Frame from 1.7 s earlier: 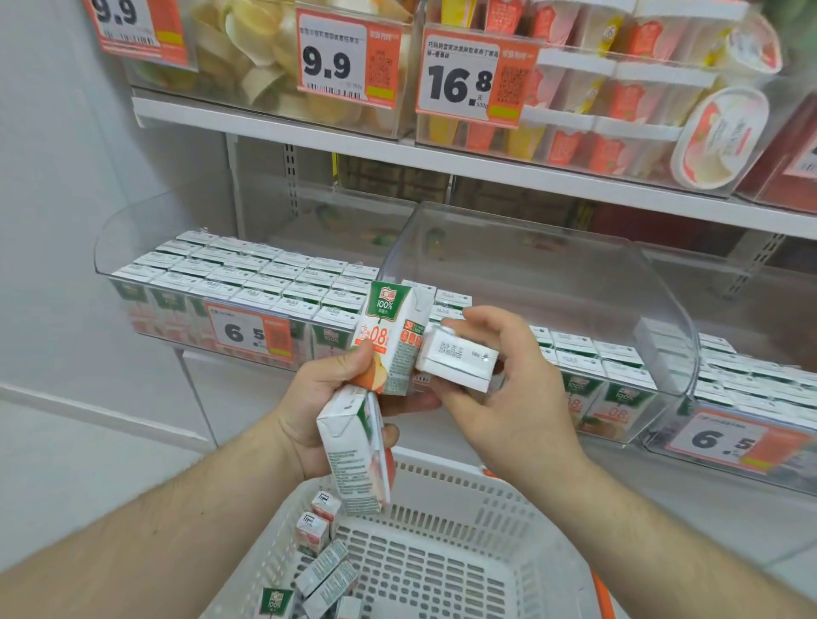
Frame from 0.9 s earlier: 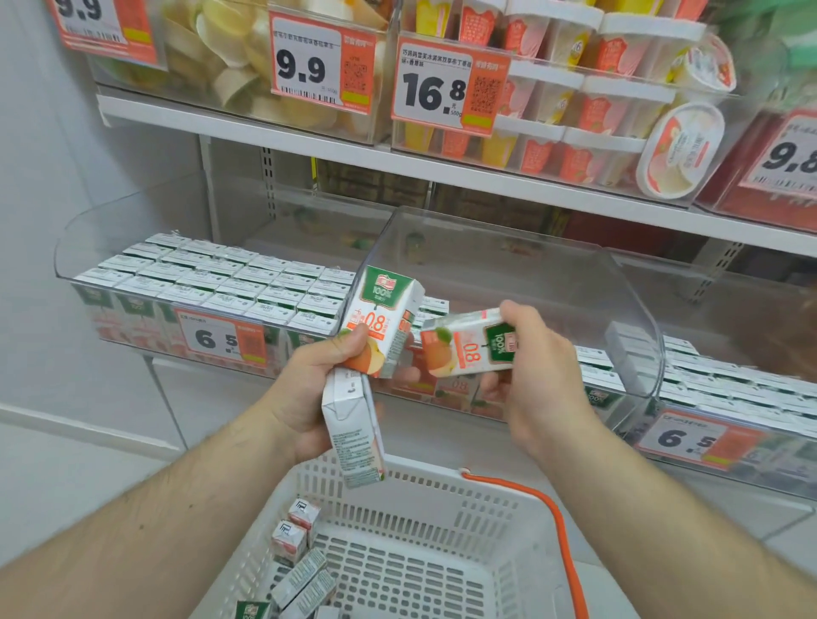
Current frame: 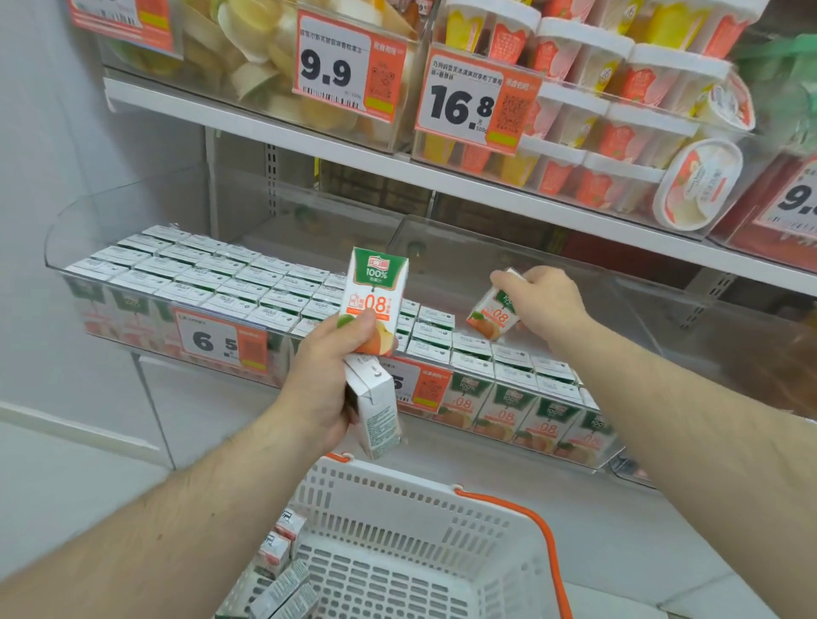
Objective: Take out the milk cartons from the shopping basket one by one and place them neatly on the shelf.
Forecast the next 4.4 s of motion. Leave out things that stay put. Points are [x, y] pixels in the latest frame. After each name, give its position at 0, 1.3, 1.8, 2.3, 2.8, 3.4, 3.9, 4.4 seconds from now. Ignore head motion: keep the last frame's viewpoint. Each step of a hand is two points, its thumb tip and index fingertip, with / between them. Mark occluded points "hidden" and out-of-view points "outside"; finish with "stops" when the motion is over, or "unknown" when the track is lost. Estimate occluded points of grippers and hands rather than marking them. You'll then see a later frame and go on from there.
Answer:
apple juice carton: [498, 306] [471, 327] stops
apple juice carton: [373, 300] [390, 324] [449, 380] [470, 367] [526, 315] [506, 340] [508, 343] hidden
peach juice carton: [373, 406] [372, 423] [404, 471] [397, 460] [388, 431] [394, 411] [389, 410] [377, 397]
left hand: [377, 313]/[385, 314] [407, 338]/[409, 311] [454, 411]/[456, 356] [455, 377]/[438, 363] [422, 369]/[416, 337] [402, 353]/[411, 355] [390, 314]/[411, 345] [360, 307]/[381, 328]
right hand: [496, 269]/[506, 298] [473, 289]/[476, 273] [446, 371]/[449, 350] [510, 333]/[457, 356] [546, 295]/[535, 310] [493, 330]/[497, 345] [509, 333]/[519, 335] [497, 311]/[496, 310]

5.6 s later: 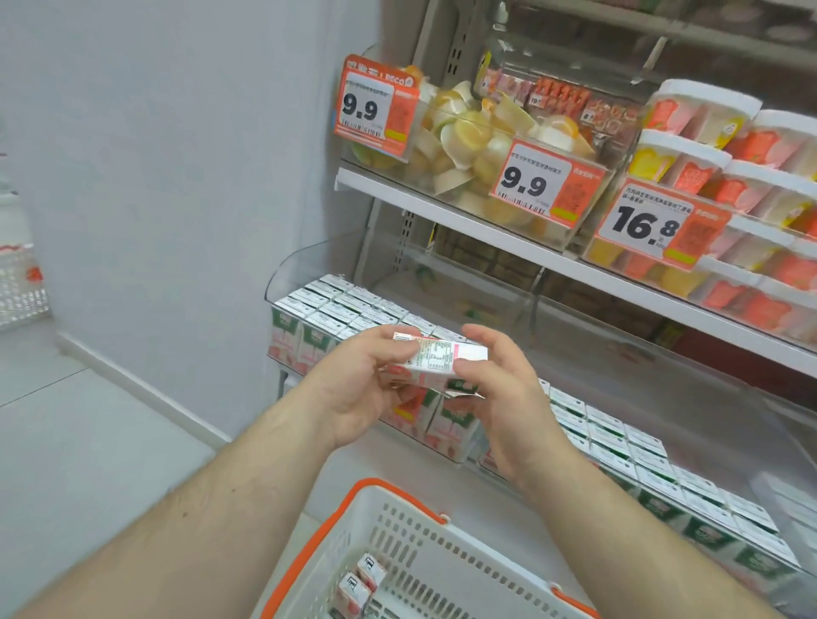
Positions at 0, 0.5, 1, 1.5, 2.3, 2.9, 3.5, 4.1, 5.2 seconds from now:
peach juice carton: [438, 361] [416, 278] [362, 279] [350, 278] stops
peach juice carton: hidden hidden hidden hidden hidden outside outside outside [601, 538]
peach juice carton: outside outside outside outside outside outside outside outside [460, 555]
left hand: [418, 352]/[427, 339] [324, 300]/[294, 277] [337, 321]/[288, 278] [341, 325]/[298, 275] [390, 340]/[374, 326] [427, 561]/[424, 547] outside outside [540, 500]/[541, 531]
right hand: [447, 359]/[451, 332] [431, 257]/[428, 275] [345, 266]/[363, 271] [356, 263]/[357, 290] [398, 278]/[396, 287] [424, 549]/[422, 560] outside outside [560, 564]/[569, 463]

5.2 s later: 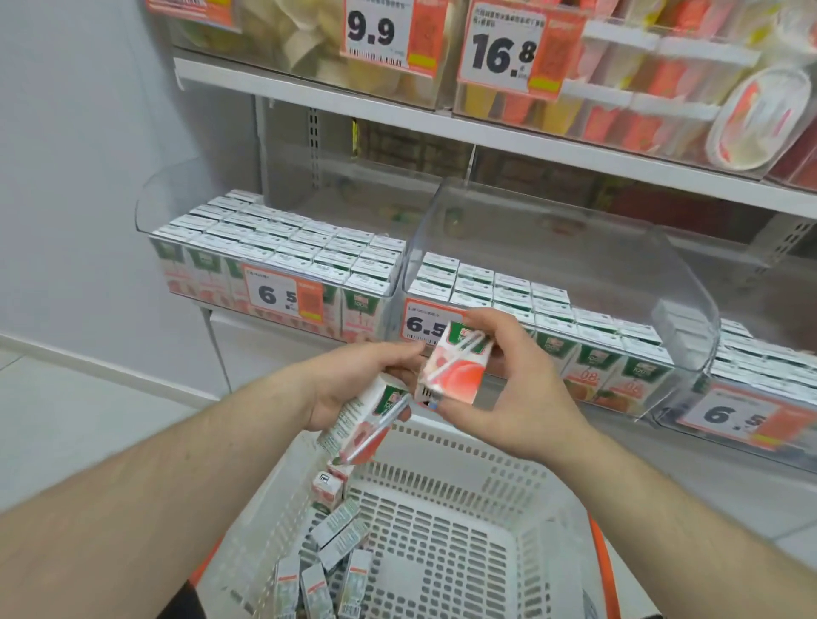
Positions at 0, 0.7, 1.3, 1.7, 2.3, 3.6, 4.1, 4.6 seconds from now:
peach juice carton: [456, 365] [451, 347] [396, 303] [311, 224] [285, 194] [275, 204] stops
peach juice carton: [366, 420] hidden hidden hidden [183, 300] [162, 248] [280, 287] [283, 260]
left hand: [431, 357]/[439, 385] [456, 392]/[444, 355] [411, 334]/[392, 282] [321, 262]/[296, 205] [217, 221]/[182, 202] [149, 163]/[185, 186] [248, 196]/[297, 244] [302, 277]/[295, 240]
right hand: [441, 402]/[456, 319] [429, 358]/[472, 310] [394, 359]/[418, 291] [308, 192]/[319, 215] [281, 169]/[296, 186] [243, 134]/[242, 166] [301, 253]/[271, 282] [341, 249]/[322, 272]

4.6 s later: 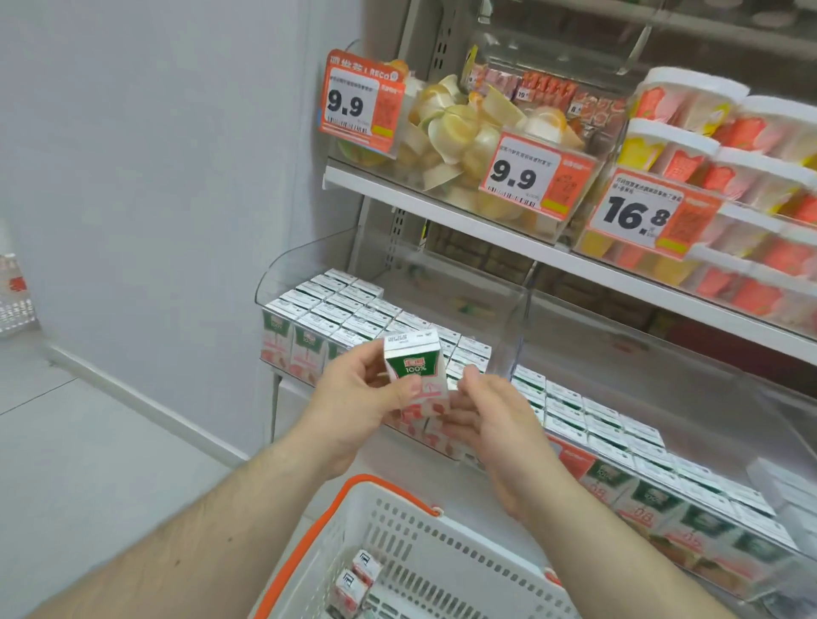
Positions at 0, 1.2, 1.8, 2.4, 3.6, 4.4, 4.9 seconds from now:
peach juice carton: [416, 373] [404, 300] [395, 301] stops
peach juice carton: [349, 591] [349, 591] [349, 591] [349, 591] [349, 591] [350, 603] [413, 542]
left hand: [421, 386]/[423, 351] [355, 332]/[349, 309] [354, 336]/[364, 315] [394, 332]/[403, 313] outside/[344, 611] outside/[357, 574] [392, 544]/[407, 521]
right hand: [461, 365]/[437, 383] [394, 281]/[408, 289] [399, 306]/[397, 309] [410, 285]/[416, 294] outside outside [515, 593]/[478, 616]

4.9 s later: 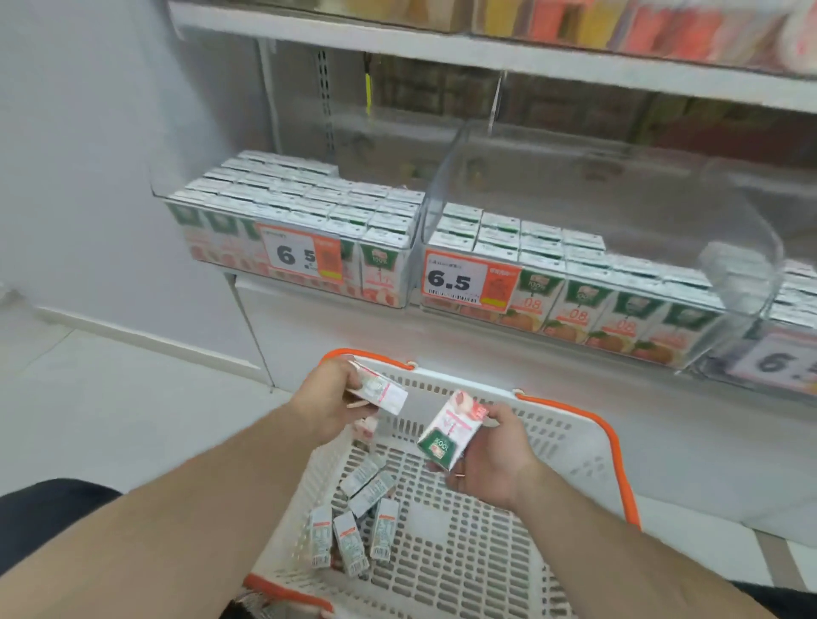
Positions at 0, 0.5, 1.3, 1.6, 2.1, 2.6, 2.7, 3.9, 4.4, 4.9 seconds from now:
peach juice carton: [452, 430] [455, 361] [376, 292] [341, 264] [368, 221] [352, 143] [353, 140] [350, 179] [330, 168] [330, 168]
peach juice carton: [378, 388] [355, 335] [361, 315] [338, 292] [296, 250] [247, 293] [247, 285] [258, 257] [274, 224] [300, 204]
left hand: [354, 391]/[366, 371] [351, 279]/[365, 292] [400, 336]/[402, 299] [374, 279]/[376, 250] [346, 248]/[325, 210] [279, 198]/[278, 183] [263, 201]/[263, 178] [269, 202]/[269, 192] [221, 171]/[267, 182] [231, 176]/[294, 199]
right hand: [469, 407]/[440, 431] [495, 312]/[444, 348] [376, 316]/[375, 231] [357, 294]/[369, 197] [395, 196]/[373, 205] [364, 97]/[362, 128] [360, 91]/[362, 120] [339, 177]/[356, 196] [315, 174]/[271, 154] [293, 190]/[292, 163]

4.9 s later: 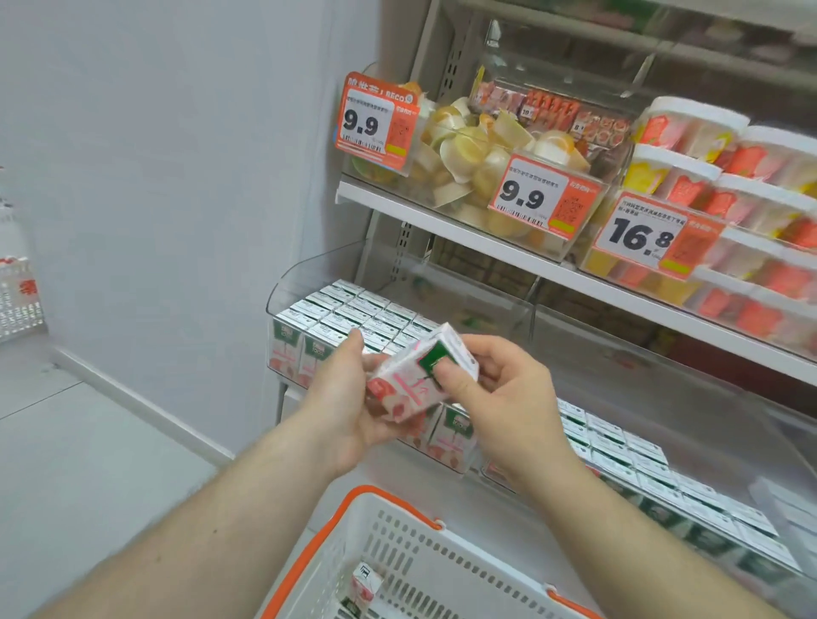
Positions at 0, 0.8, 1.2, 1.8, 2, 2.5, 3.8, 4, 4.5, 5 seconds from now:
peach juice carton: [423, 373] [453, 359] [461, 318] [454, 337] [455, 338] [456, 336] hidden hidden hidden hidden
left hand: [365, 331]/[408, 359] [443, 376]/[439, 334] [417, 361]/[400, 316] [418, 366]/[391, 332] [419, 368]/[392, 331] [415, 356]/[398, 333] outside outside outside outside
right hand: [433, 368]/[439, 347] [478, 320]/[444, 350] [462, 291]/[465, 310] [430, 333]/[439, 350] [424, 301]/[445, 331] [447, 294]/[464, 310] outside outside outside outside

